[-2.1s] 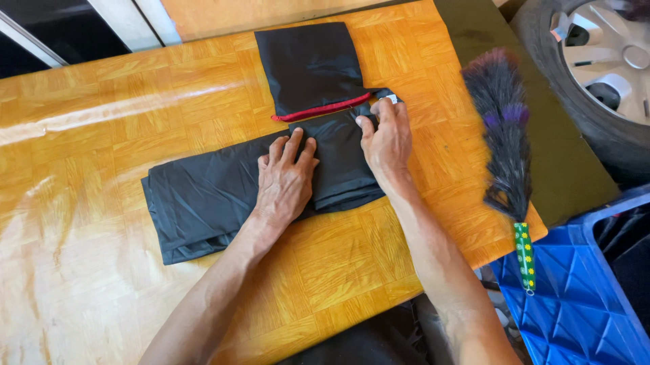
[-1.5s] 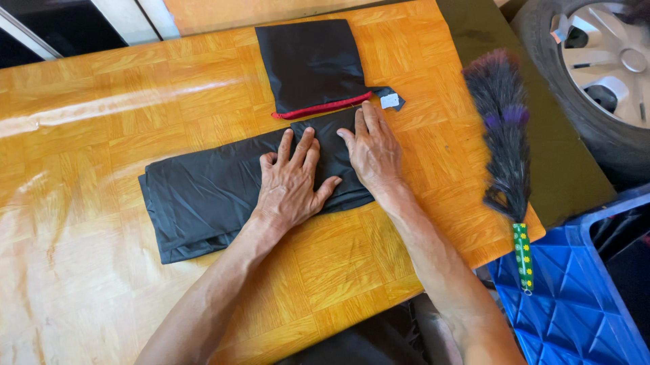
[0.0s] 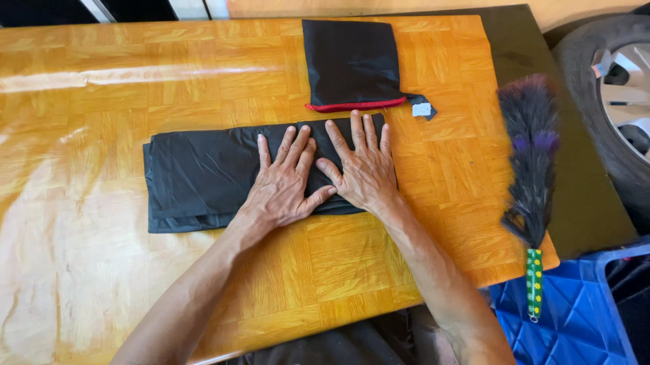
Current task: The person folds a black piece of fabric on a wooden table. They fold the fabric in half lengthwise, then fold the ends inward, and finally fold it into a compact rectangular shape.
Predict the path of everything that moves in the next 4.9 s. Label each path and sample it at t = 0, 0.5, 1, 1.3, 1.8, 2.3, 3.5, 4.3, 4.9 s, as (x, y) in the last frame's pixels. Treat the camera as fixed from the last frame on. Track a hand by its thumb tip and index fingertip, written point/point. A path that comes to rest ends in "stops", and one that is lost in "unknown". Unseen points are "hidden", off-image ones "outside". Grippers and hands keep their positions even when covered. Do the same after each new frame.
black folded fabric: (266, 174) (269, 175) (272, 175) (272, 175) (297, 161) (301, 160) (295, 163) stops
left hand: (336, 193)/(314, 142) (335, 194)/(312, 144) (332, 202)/(312, 153) (333, 202)/(313, 153) (355, 192)/(338, 144) (357, 189)/(340, 141) (351, 189)/(335, 143) (316, 170)/(302, 138) (277, 217)/(252, 205)
right hand: (319, 163)/(328, 122) (316, 165)/(325, 124) (316, 166)/(325, 125) (323, 165)/(331, 124) (407, 121)/(404, 123) (397, 120)/(399, 128) (360, 136)/(378, 104) (329, 157)/(333, 121) (324, 163)/(325, 125)

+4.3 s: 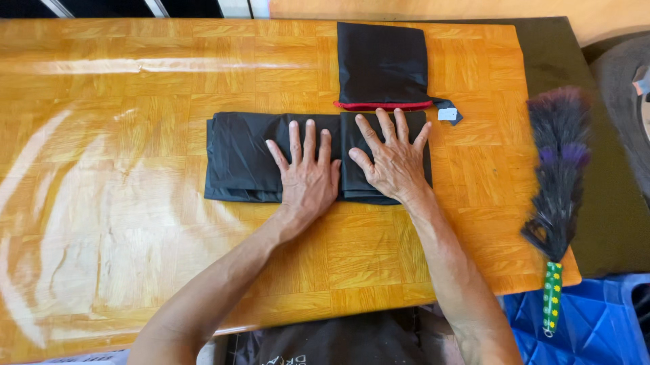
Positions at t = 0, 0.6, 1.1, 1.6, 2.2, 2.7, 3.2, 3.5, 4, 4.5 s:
black folded fabric: (318, 158) (321, 158) (317, 158) (331, 155) (382, 152) (323, 156) (316, 157) (317, 155) (324, 156) (318, 155)
left hand: (338, 164)/(327, 132) (297, 203)/(275, 190) (241, 169)/(177, 167) (274, 154)/(267, 142) (403, 178)/(414, 159) (254, 160)/(238, 152) (225, 125)/(218, 124) (240, 125)/(247, 112) (249, 136)/(194, 96) (251, 147)/(228, 145)
right hand: (351, 152)/(358, 118) (345, 158)/(349, 122) (343, 159)/(349, 123) (343, 157)/(350, 122) (362, 160)/(360, 129) (344, 158)/(352, 121) stops

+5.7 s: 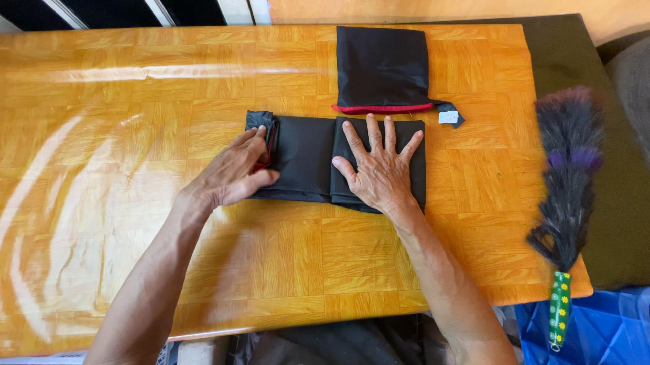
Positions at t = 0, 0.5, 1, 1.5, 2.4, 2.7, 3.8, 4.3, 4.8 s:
black folded fabric: (334, 161) (333, 160) (329, 158) (328, 160) (302, 153) (301, 159) (323, 158) (317, 157) (309, 160)
left hand: (275, 177)/(264, 164) (291, 162)/(280, 130) (326, 183)/(334, 141) (326, 185)/(333, 147) (312, 185)/(319, 145) (308, 181)/(318, 141) (320, 180)/(328, 149) (318, 188)/(326, 149) (314, 190)/(322, 151)
right hand: (337, 160)/(344, 125) (335, 159)/(343, 124) (335, 160)/(342, 124) (391, 148)/(431, 119) (301, 189)/(346, 128) (338, 207)/(395, 127) (376, 154)/(416, 102) (413, 99)/(377, 109) (378, 80)/(333, 102)

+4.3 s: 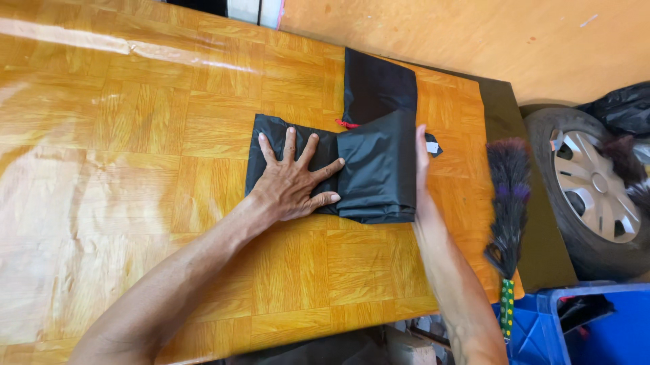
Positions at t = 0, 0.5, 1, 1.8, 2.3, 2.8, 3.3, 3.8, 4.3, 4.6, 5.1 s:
black folded fabric: (337, 168) (329, 171) (314, 165) (286, 164) (286, 175) (286, 162) (326, 126) (329, 130) (344, 176) (325, 196) (329, 164)
left hand: (340, 199)/(344, 162) (336, 201)/(341, 163) (313, 198)/(320, 156) (317, 196)/(303, 170) (261, 133)/(230, 140) (292, 136)/(272, 129) (309, 140)/(293, 106) (308, 147)/(299, 113) (336, 175)/(328, 147) (327, 170)/(311, 134) (310, 131)/(294, 100)
right hand: (441, 130)/(393, 131) (411, 108)/(356, 119) (358, 95)/(327, 130) (245, 103)/(284, 134) (246, 111)/(286, 132) (285, 84)/(299, 108) (346, 124)/(367, 90) (342, 121)/(374, 87) (310, 135)/(329, 108) (330, 108)/(333, 121) (363, 88)/(359, 107)

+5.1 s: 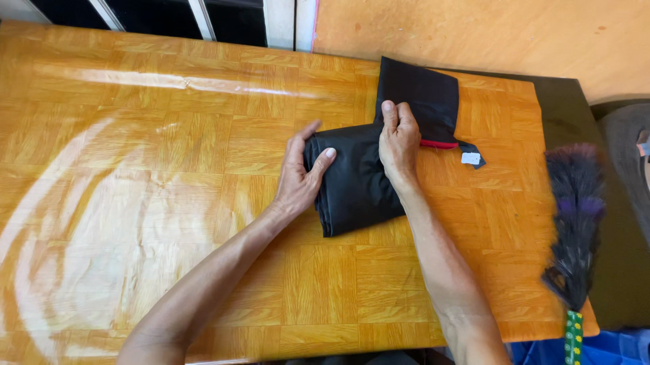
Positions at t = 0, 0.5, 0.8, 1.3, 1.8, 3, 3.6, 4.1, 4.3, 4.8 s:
black folded fabric: (355, 179) (354, 187) (355, 191) (337, 192) (321, 159) (422, 187) (419, 188) (414, 181) (413, 174) (407, 165)
left hand: (333, 149)/(318, 120) (332, 150)/(317, 142) (334, 150)/(323, 155) (339, 177)/(322, 158) (301, 138)/(301, 111) (408, 172)/(412, 150) (405, 175)/(376, 141) (372, 180)/(376, 161) (381, 183)/(394, 135) (392, 169)/(391, 153)
right hand: (391, 103)/(389, 121) (381, 101)/(378, 127) (373, 108)/(374, 131) (312, 143)/(332, 123) (303, 158)/(322, 119) (441, 163)/(470, 159) (443, 170)/(462, 158) (427, 204)/(444, 180) (426, 190)/(441, 163) (421, 164)/(470, 118)

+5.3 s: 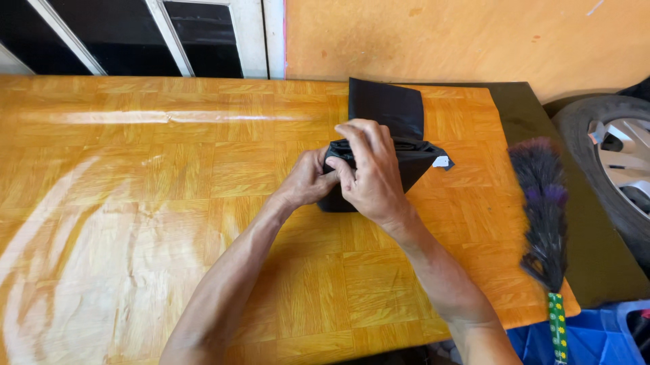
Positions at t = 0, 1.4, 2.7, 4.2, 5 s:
black folded fabric: (371, 172) (360, 185) (346, 157) (329, 189) (330, 188)
left hand: (350, 173)/(343, 170) (350, 154)/(356, 129) (345, 141)/(330, 125) (362, 171)/(344, 148) (380, 225)/(345, 150)
right hand: (327, 153)/(337, 130) (384, 120)/(393, 134) (319, 198)/(335, 149) (345, 143)/(358, 157) (347, 144)/(360, 151)

